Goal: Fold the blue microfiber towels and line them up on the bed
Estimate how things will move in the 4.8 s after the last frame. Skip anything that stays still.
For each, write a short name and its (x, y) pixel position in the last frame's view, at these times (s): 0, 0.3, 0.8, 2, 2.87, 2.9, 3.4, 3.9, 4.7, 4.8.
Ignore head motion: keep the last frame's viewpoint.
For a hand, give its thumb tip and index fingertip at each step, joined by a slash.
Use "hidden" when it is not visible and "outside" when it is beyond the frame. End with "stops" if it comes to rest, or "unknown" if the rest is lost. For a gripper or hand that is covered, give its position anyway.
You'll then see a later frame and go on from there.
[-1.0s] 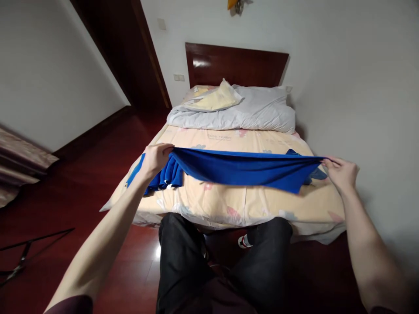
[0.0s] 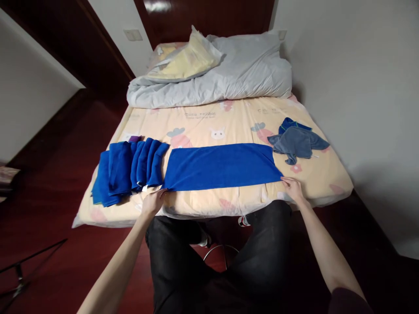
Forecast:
blue microfiber towel: (223, 167) (224, 168) (223, 174) (220, 175) (225, 174) stops
left hand: (165, 192)/(167, 191) (164, 194)/(165, 192) (162, 204)/(166, 203) (208, 184)/(207, 174) (178, 187)/(171, 179) (178, 187)/(171, 179) (177, 187)/(171, 179) (176, 188)/(180, 181) (197, 175)/(200, 167) (222, 175)/(224, 165)
right hand: (283, 181)/(279, 180) (288, 183)/(283, 183) (289, 193)/(284, 193) (210, 182)/(211, 173) (266, 178)/(271, 170) unknown

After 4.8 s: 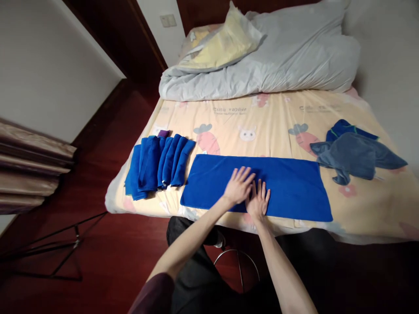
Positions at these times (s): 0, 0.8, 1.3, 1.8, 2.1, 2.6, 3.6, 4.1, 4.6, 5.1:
blue microfiber towel: (253, 185) (255, 184) (253, 185) (254, 185) (254, 184) (249, 186) (245, 185) stops
left hand: (250, 187)/(254, 176) (212, 163)/(213, 155) (199, 153)/(200, 154) (198, 167)/(200, 159) (198, 167)/(198, 158) (208, 172)/(205, 163) unknown
right hand: (249, 193)/(253, 182) (249, 192)/(254, 181) (249, 192)/(253, 181) (249, 192)/(253, 181) (249, 192)/(253, 181) (249, 192)/(253, 181) (230, 177)/(232, 165) (260, 173)/(258, 163) (279, 168)/(279, 159) (292, 166)/(291, 157)

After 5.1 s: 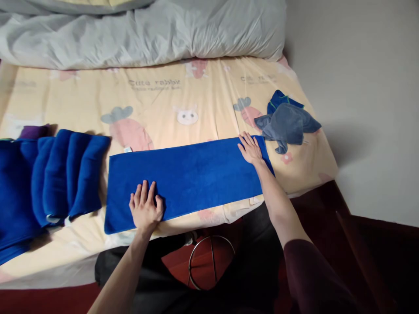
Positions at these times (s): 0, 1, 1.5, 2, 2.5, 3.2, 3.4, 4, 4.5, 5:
blue microfiber towel: (194, 180) (196, 178) (197, 177) (200, 179) (199, 177) (189, 181) (190, 180) (200, 176) (209, 175) (208, 177)
left hand: (160, 196)/(155, 182) (160, 196)/(155, 182) (160, 196)/(154, 182) (157, 199)/(153, 184) (130, 210)/(122, 195) (130, 211)/(120, 196) (129, 212)/(120, 196) (128, 209)/(122, 195) (134, 199)/(128, 190) (220, 187)/(219, 173)
right hand: (241, 145)/(240, 135) (246, 148)/(247, 137) (247, 159)/(248, 146) (247, 169)/(249, 156) (261, 170)/(262, 158) (204, 178)/(205, 163) (238, 174)/(242, 161) (257, 172)/(261, 162) stops

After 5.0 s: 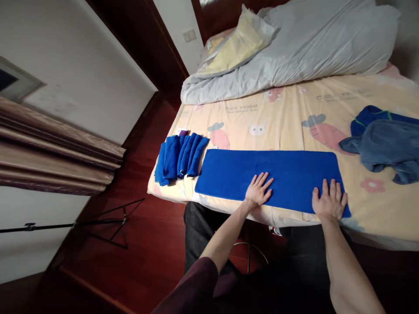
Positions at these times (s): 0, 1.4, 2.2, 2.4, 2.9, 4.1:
blue microfiber towel: (263, 179) (265, 178) (260, 177) (262, 176) (253, 176) (254, 176)
left hand: (273, 190)/(274, 177) (212, 176)/(211, 168) (251, 167)/(252, 158) (225, 158)/(224, 150) (214, 170)/(212, 161) (210, 180)/(208, 169)
right hand: (317, 188)/(325, 180) (317, 188)/(325, 180) (317, 189)/(326, 180) (317, 189)/(326, 180) (318, 189)/(326, 179) (304, 196)/(301, 183)

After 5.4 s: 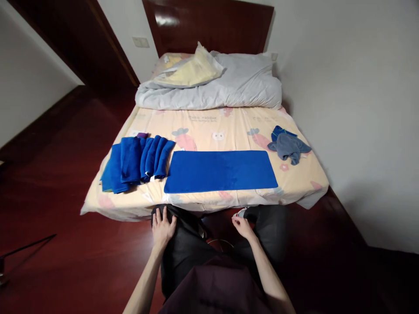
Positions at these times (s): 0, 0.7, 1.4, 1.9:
right hand: (232, 220)/(231, 218) (226, 190)/(225, 189) stops

